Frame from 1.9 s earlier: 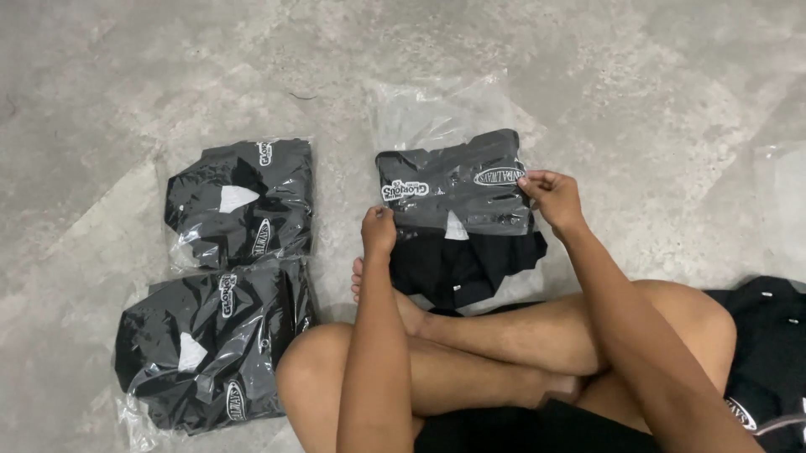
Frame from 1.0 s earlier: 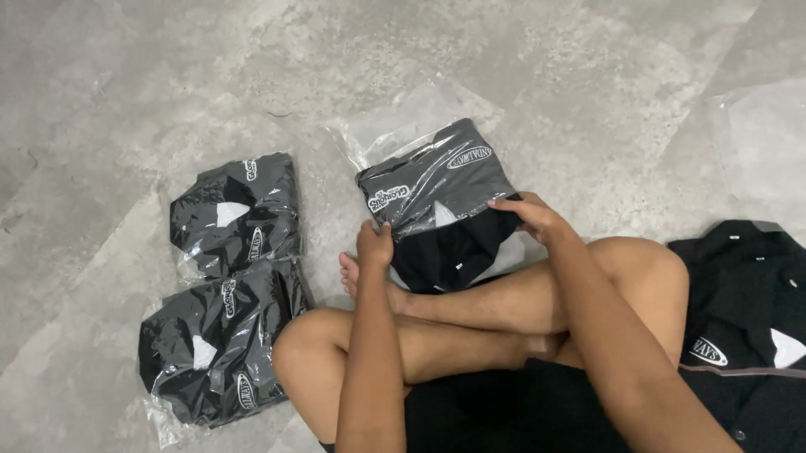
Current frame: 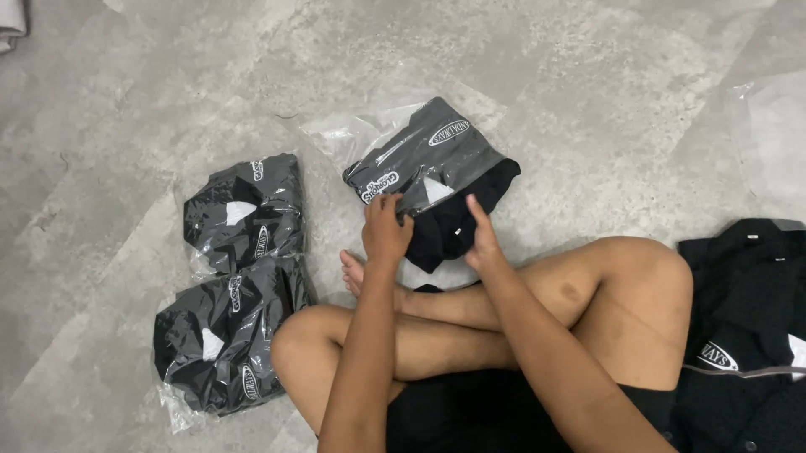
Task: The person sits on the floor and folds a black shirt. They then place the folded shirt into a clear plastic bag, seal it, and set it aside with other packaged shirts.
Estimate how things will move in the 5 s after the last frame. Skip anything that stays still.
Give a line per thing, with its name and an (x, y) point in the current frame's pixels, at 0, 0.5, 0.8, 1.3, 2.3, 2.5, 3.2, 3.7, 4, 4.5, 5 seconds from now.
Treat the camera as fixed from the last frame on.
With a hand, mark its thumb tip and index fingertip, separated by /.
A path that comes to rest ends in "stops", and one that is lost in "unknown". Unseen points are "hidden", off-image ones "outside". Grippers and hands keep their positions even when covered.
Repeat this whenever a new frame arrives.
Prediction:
folded black shirt with white logos: (433, 184) (434, 177) (429, 175) (431, 171) (429, 160) (426, 157) (404, 168) (399, 181) (396, 183) (390, 187) (385, 190)
clear plastic bag: (408, 154) (403, 150) (402, 149) (405, 149) (407, 143) (407, 142) (385, 150) (384, 164) (381, 169) (377, 174) (377, 176)
left hand: (409, 218)/(404, 198) (398, 219)/(392, 211) (387, 220)/(386, 220) (388, 214)/(388, 216) (394, 215)/(394, 216) (390, 216)/(391, 218) (398, 222)/(391, 205) (420, 214)/(419, 205) (415, 208)/(417, 202) (417, 205)/(417, 197) (426, 204)/(426, 204)
right hand: (467, 191)/(463, 191) (450, 212)/(466, 202) (441, 218)/(458, 204) (426, 213)/(446, 202) (430, 205)/(426, 206) (409, 205)/(408, 207) (428, 203)/(432, 210) (431, 208)/(435, 211) (426, 222)/(436, 207) (422, 217)/(431, 195) (417, 218)/(424, 199)

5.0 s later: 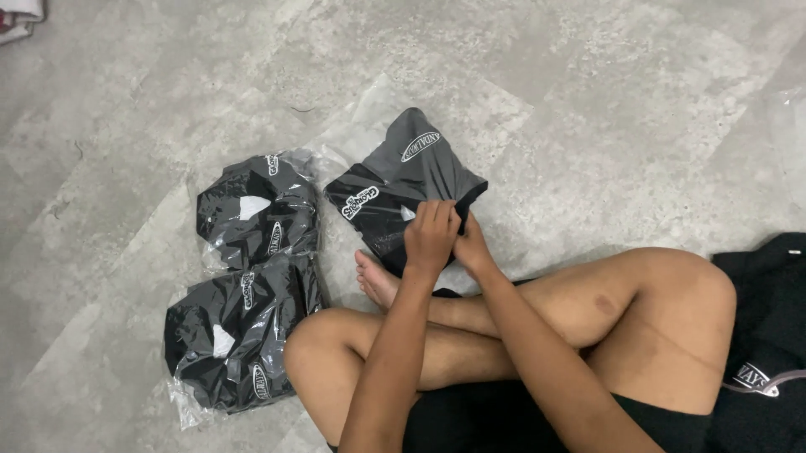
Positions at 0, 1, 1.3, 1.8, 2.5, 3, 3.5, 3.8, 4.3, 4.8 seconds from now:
folded black shirt with white logos: (408, 190) (450, 173) (452, 171) (427, 181) (432, 172) (444, 177) (448, 173) (449, 169) (441, 162) (435, 167)
clear plastic bag: (401, 175) (442, 155) (445, 155) (419, 168) (430, 165) (442, 170) (446, 167) (448, 166) (441, 163) (435, 170)
left hand: (451, 206)/(451, 206) (401, 197)/(409, 207) (410, 204)/(408, 207) (487, 203)/(496, 168) (502, 214)/(509, 198) (399, 209)/(395, 222) (405, 210)/(421, 217) (406, 212)/(429, 222) (402, 216)/(423, 229) (407, 225)/(419, 236)
right hand: (439, 220)/(447, 200) (471, 206)/(466, 199) (471, 202)/(467, 195) (467, 205)/(468, 195) (459, 207)/(454, 203) (462, 204)/(454, 203) (466, 196)/(456, 194) (466, 193)/(456, 189) (455, 180)/(444, 185) (448, 192)/(453, 190)

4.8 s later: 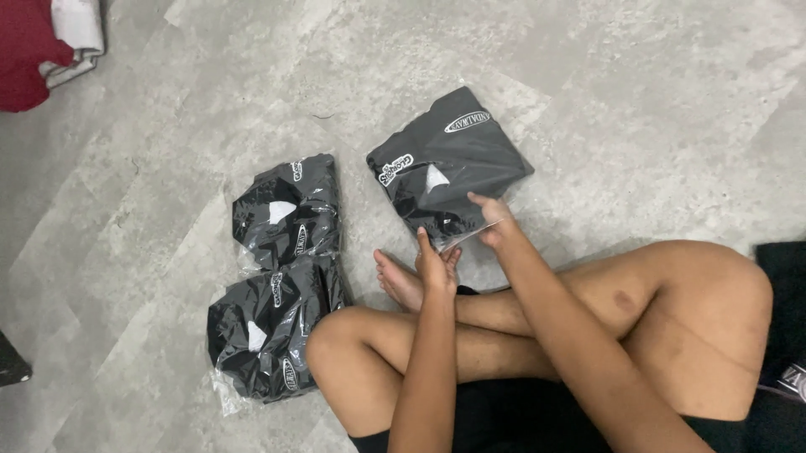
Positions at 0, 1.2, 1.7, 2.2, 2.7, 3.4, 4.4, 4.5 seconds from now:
left hand: (423, 224)/(436, 235) (440, 222)/(438, 233) (418, 224)/(422, 244) (428, 246)/(452, 246) (420, 243)/(429, 246) (430, 252)/(438, 257) (438, 247)/(443, 252) (442, 248)/(447, 254)
right hand: (463, 190)/(470, 187) (463, 190)/(472, 188) (499, 191)/(497, 195) (538, 174)/(537, 172) (529, 211)/(499, 210) (460, 216)/(472, 218) stops

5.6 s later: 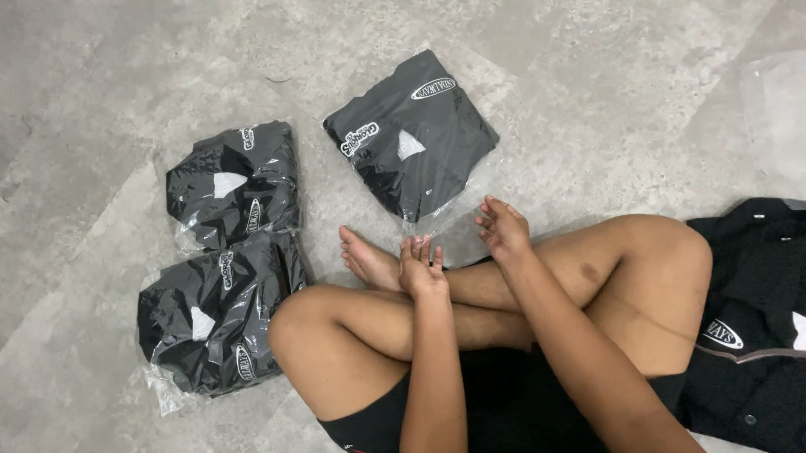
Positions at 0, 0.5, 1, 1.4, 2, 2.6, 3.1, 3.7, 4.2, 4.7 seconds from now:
folded black shirt with white logos: (412, 138) (412, 138) (413, 137) (419, 146) (436, 164) (452, 185) (451, 181) (449, 164) (447, 165) (451, 185)
clear plastic bag: (417, 150) (417, 150) (417, 146) (421, 153) (436, 148) (452, 168) (451, 161) (447, 148) (442, 153) (447, 171)
left hand: (405, 243)/(410, 239) (423, 255)/(434, 252) (409, 196)/(384, 202) (398, 198)/(373, 203) (310, 126)/(359, 152) (365, 83)/(356, 92) (371, 87)/(371, 89) (361, 171)/(366, 183) (376, 192)/(377, 191) (376, 183)/(379, 186)
right hand: (489, 196)/(490, 202) (526, 169)/(537, 163) (488, 146)/(499, 128) (486, 167)/(497, 152) (539, 94)/(505, 100) (503, 75)/(512, 66) (501, 63)/(500, 65) (443, 91)/(437, 81) (409, 98)/(424, 98) (428, 111)/(439, 108)

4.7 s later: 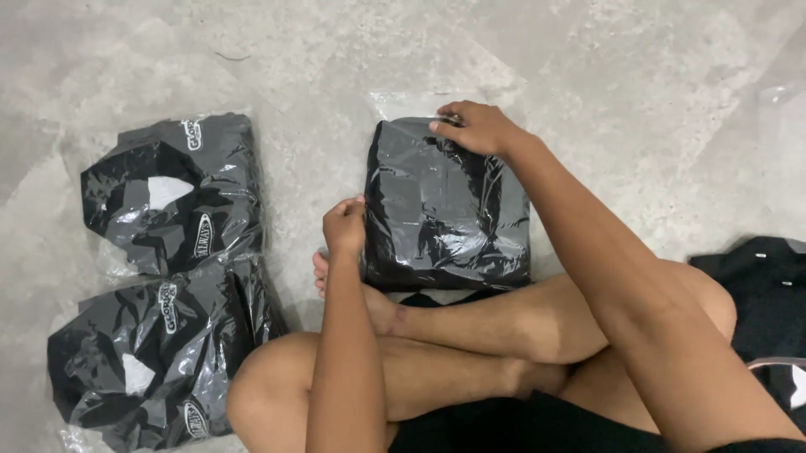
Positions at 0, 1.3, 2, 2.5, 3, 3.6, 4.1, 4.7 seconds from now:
folded black shirt with white logos: (447, 205) (446, 219) (448, 207) (447, 216) (444, 214) (447, 221) stops
clear plastic bag: (447, 195) (451, 202) (453, 197) (450, 216) (446, 212) (449, 219) stops
left hand: (360, 198)/(362, 200) (369, 98)/(364, 95) (360, 105)/(362, 103) (358, 146)/(363, 141) (355, 141)/(361, 137) (373, 159)/(375, 153) (392, 143)/(378, 155) (426, 167)/(429, 152)
right hand: (429, 122)/(439, 115) (506, 98)/(507, 98) (530, 114)/(530, 112) (530, 155)/(523, 156) (531, 147)/(524, 150) (514, 179)/(509, 169) (503, 158)/(516, 166) (507, 171)/(485, 159)

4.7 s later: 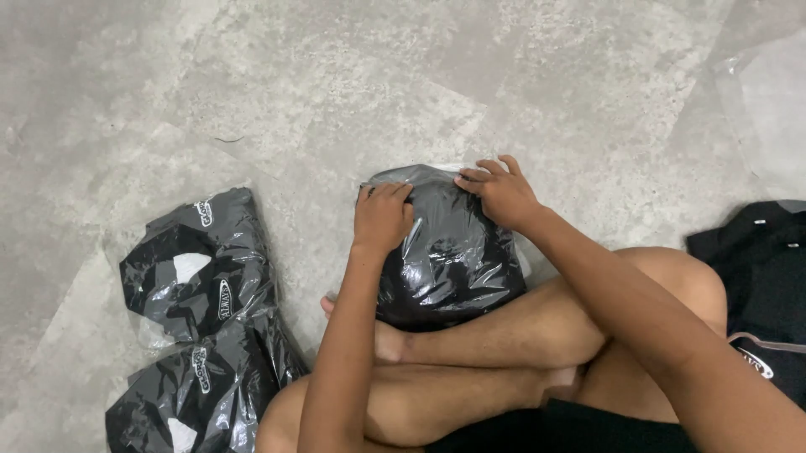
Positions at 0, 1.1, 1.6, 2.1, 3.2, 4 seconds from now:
folded black shirt with white logos: (442, 247) (444, 248) (443, 247) (441, 248) (468, 149) (460, 205)
clear plastic bag: (442, 245) (444, 247) (443, 246) (441, 247) (465, 147) (458, 205)
left hand: (408, 201)/(410, 187) (382, 194)/(363, 194) (380, 191)/(362, 196) (362, 208)/(352, 217) (404, 221)/(378, 200) (359, 208)/(371, 201)
right hand: (484, 190)/(462, 183) (497, 193)/(495, 175) (476, 194)/(479, 183) (498, 200)/(516, 193) (549, 152)/(555, 146) (464, 257)/(450, 235)

